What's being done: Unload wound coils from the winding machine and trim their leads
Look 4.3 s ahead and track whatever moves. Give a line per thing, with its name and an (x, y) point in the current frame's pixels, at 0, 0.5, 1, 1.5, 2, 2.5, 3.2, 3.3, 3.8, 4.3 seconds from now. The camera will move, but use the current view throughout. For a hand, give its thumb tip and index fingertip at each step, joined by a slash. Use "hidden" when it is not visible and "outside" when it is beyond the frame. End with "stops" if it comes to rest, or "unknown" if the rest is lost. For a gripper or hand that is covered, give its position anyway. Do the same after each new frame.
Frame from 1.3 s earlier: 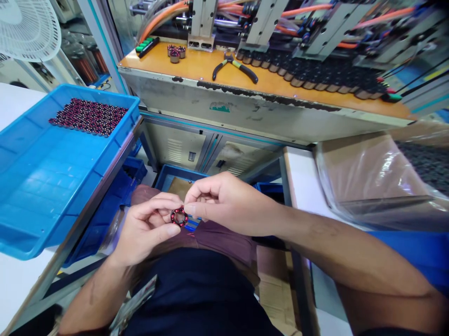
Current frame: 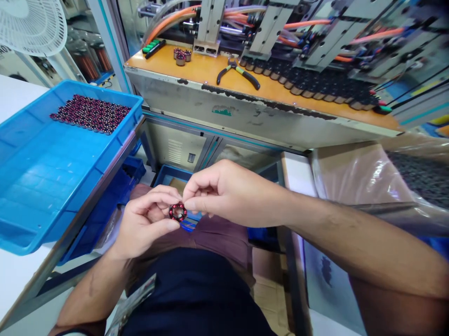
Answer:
red wire-wound ring coil: (177, 212) (176, 216) (178, 219) (182, 218) (182, 217) (182, 215) (187, 202) (184, 203) (186, 224) (185, 209)
left hand: (179, 225)/(178, 204) (181, 237)/(179, 206) (179, 241)/(182, 206) (190, 237)/(188, 207) (180, 236)/(189, 211) (187, 236)/(189, 209) (185, 218)/(187, 200) (185, 229)/(184, 209) (181, 218)/(198, 215) (183, 243)/(170, 223)
right hand: (189, 207)/(189, 215) (190, 217)/(192, 220) (188, 228)/(195, 222) (193, 221)/(197, 227) (203, 221)/(195, 215) (198, 219)/(194, 219) (201, 204)/(196, 210) (200, 202)/(196, 209) (204, 221)/(196, 229) (202, 203)/(200, 212)

